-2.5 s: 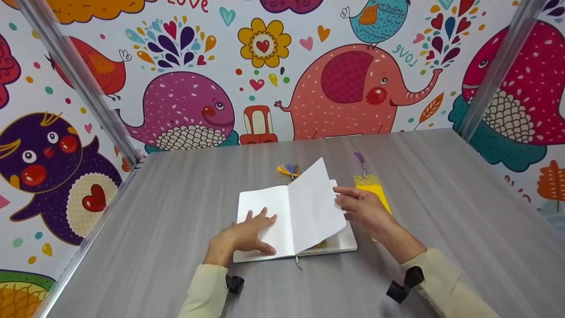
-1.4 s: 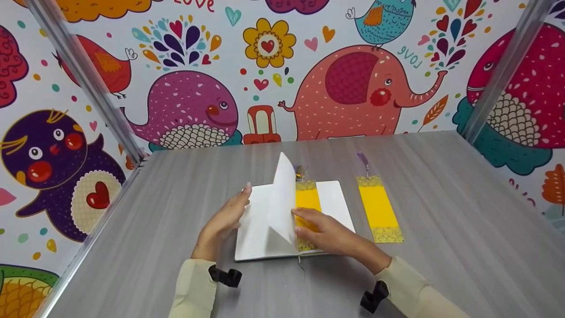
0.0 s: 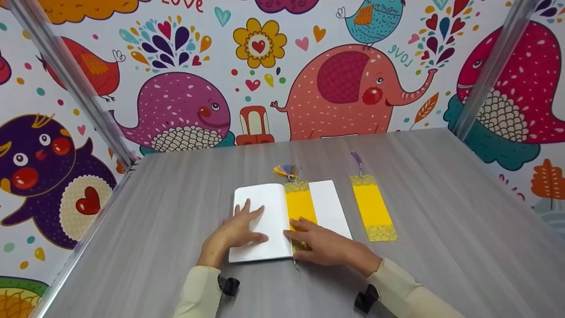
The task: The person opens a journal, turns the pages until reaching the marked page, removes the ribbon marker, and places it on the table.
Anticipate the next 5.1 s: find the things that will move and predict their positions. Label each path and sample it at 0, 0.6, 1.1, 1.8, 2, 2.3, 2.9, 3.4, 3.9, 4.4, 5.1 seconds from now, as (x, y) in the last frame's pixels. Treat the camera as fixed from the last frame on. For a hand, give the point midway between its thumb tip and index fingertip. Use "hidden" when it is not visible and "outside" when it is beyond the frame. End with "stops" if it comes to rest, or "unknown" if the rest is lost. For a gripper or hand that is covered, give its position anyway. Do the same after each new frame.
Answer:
yellow bookmark with blue tassel: (301, 212) (301, 212) (301, 212) (302, 217) (303, 217) (303, 217) (302, 215) (303, 216) (302, 213) (322, 184) (378, 165)

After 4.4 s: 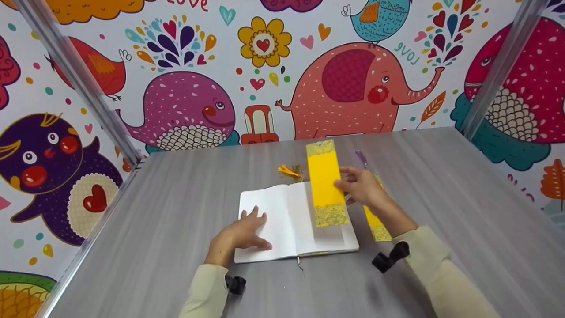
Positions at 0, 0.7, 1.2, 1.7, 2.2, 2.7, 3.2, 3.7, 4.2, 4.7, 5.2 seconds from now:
yellow bookmark with blue tassel: (327, 183) (383, 165) (394, 179) (402, 191) (406, 203) (407, 203) (407, 204) (403, 206) stops
right hand: (335, 180) (393, 160) unknown

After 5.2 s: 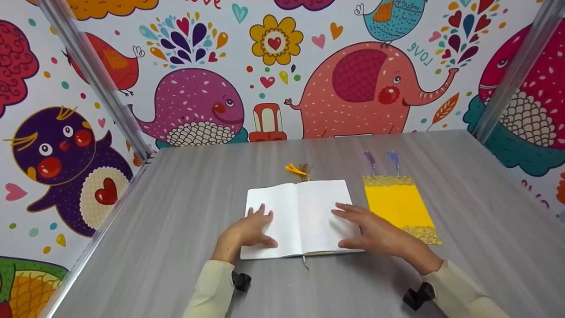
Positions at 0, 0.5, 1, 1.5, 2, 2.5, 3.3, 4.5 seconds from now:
right hand: (334, 232) (334, 243) (337, 243) (340, 238) (349, 206) (349, 201) (341, 199) (292, 230)

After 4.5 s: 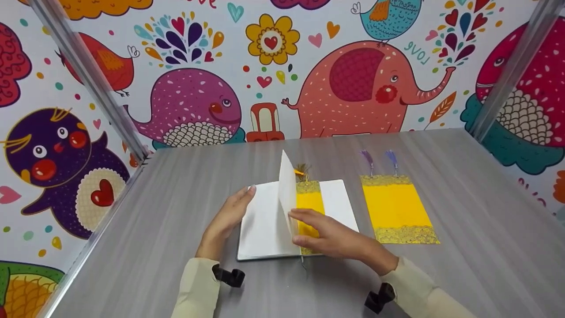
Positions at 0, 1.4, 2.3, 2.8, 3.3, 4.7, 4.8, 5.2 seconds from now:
left hand: (249, 192) (274, 223) (277, 232) unknown

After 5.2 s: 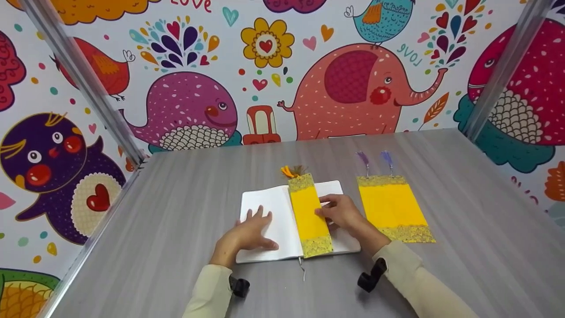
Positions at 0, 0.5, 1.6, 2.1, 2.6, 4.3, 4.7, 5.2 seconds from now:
yellow bookmark with orange tassel: (310, 215) (323, 204) (389, 165) (408, 152) (413, 160) (437, 205) stops
right hand: (316, 210) (331, 198) (398, 159) (419, 147) (425, 156) (446, 204) stops

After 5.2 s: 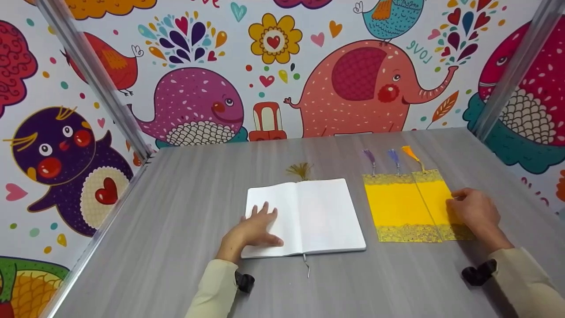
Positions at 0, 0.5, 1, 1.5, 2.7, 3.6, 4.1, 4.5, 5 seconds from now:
right hand: (451, 205) (450, 201) (423, 185) (387, 187) (330, 226) (337, 243) (337, 242) (340, 239) (347, 216)

